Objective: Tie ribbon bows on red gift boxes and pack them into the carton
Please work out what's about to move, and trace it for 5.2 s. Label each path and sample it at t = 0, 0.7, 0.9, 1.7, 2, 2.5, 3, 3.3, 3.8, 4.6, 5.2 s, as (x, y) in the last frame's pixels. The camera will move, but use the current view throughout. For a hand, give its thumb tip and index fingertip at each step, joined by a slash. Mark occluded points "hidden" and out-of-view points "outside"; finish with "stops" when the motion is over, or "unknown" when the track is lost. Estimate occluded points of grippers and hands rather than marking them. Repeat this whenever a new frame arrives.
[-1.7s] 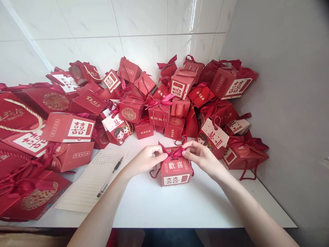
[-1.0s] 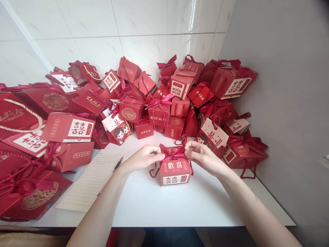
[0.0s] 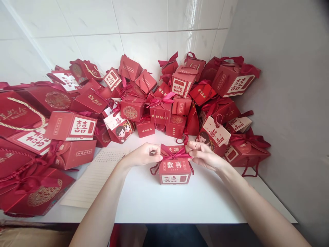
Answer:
red gift box with ribbon and cord handles: (175, 166) (172, 161) (169, 159) (170, 157) (170, 157) (172, 156) (173, 157) (173, 157) (170, 162) stops
left hand: (163, 157)/(154, 158) (162, 147)/(160, 139) (161, 140)/(158, 137) (166, 147)/(163, 141) (166, 149)/(164, 140) (169, 148)/(168, 139) (168, 148)/(167, 140) (169, 148)/(170, 140) (166, 143)/(168, 143) (170, 153)/(170, 153) (172, 155)/(170, 156)
right hand: (188, 153)/(195, 151) (184, 153)/(188, 157) (181, 159)/(189, 171) (176, 168)/(181, 181) (176, 170)/(180, 182) (174, 173)/(177, 188) (177, 184)/(182, 192) (176, 168)/(174, 178) (178, 178)/(179, 189) (166, 182)/(168, 192) (163, 183)/(163, 195)

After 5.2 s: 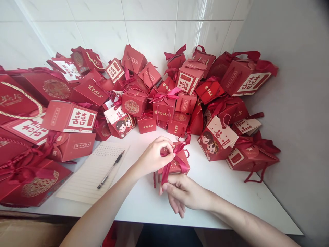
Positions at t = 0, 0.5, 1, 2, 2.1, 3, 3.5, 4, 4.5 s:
right hand: (163, 184)/(161, 195) (162, 185)/(159, 196) (179, 189)/(177, 204) (185, 170)/(196, 175) (185, 172)/(197, 178) (187, 178)/(197, 182) (187, 178)/(198, 184) (189, 180)/(200, 185) (191, 182)/(199, 188)

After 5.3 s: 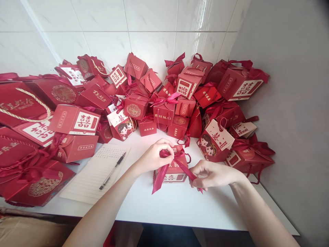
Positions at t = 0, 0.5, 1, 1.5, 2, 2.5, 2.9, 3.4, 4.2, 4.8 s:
red gift box with ribbon and cord handles: (171, 166) (172, 166) (171, 165) (173, 159) (175, 156) (176, 156) (176, 156) (178, 157) (175, 155) (179, 154)
left hand: (173, 157)/(173, 158) (165, 146)/(162, 149) (166, 146)/(160, 153) (165, 143)/(159, 150) (164, 141)/(161, 150) (166, 138)/(164, 150) (169, 142)/(165, 149) stops
right hand: (194, 186)/(199, 191) (180, 140)/(188, 161) (181, 146)/(189, 160) (183, 147)/(187, 155) (186, 144)/(191, 152) (190, 140)/(195, 152) (186, 143)/(193, 152) (189, 142)/(196, 150) (174, 167)/(167, 153) (178, 181)/(170, 183)

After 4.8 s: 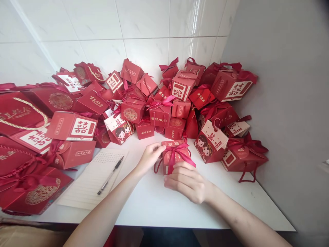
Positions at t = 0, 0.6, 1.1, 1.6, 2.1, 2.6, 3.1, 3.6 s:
red gift box with ribbon and cord handles: (175, 156) (175, 158) (173, 157) (174, 157) (197, 226) hidden hidden hidden
left hand: (166, 145)/(161, 153) (158, 146)/(153, 151) (164, 145)/(161, 149) (171, 184)/(177, 189) unknown
right hand: (174, 183)/(166, 185) (179, 168)/(182, 135) (180, 166)/(183, 133) (176, 172)/(203, 135) unknown

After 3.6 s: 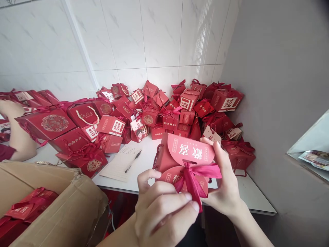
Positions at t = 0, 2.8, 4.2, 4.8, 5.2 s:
lined notebook: (122, 161) (119, 165) (168, 184) stops
black pen: (133, 161) (128, 165) (174, 154) stops
right hand: (186, 181)/(217, 142) (132, 162)/(129, 164) (161, 159)/(167, 163) stops

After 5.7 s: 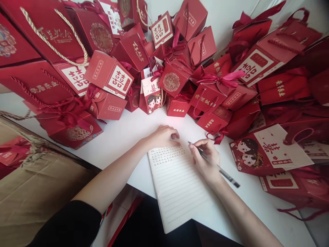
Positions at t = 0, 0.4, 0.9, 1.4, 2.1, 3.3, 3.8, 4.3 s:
red gift box with ribbon and white label: (109, 75) (109, 75) (111, 81) (112, 82) (175, 159) (179, 165) (181, 164) (173, 175)
lined notebook: (177, 185) (170, 178) (197, 173) (227, 208) outside stops
black pen: (214, 165) (210, 155) (253, 176) stops
left hand: (180, 145)/(178, 140) (174, 137)/(176, 136) (114, 74)/(102, 56) (114, 82)/(93, 58) (170, 179)/(171, 149) (176, 184)/(179, 181) (130, 156)/(134, 156) (73, 93)/(88, 121)
right hand: (190, 145)/(194, 149) (201, 146)/(193, 136) (197, 168)/(190, 162) (206, 150)/(203, 160) (210, 153)/(198, 148) (208, 166)/(208, 168) (241, 144)/(234, 151) outside/(283, 132)

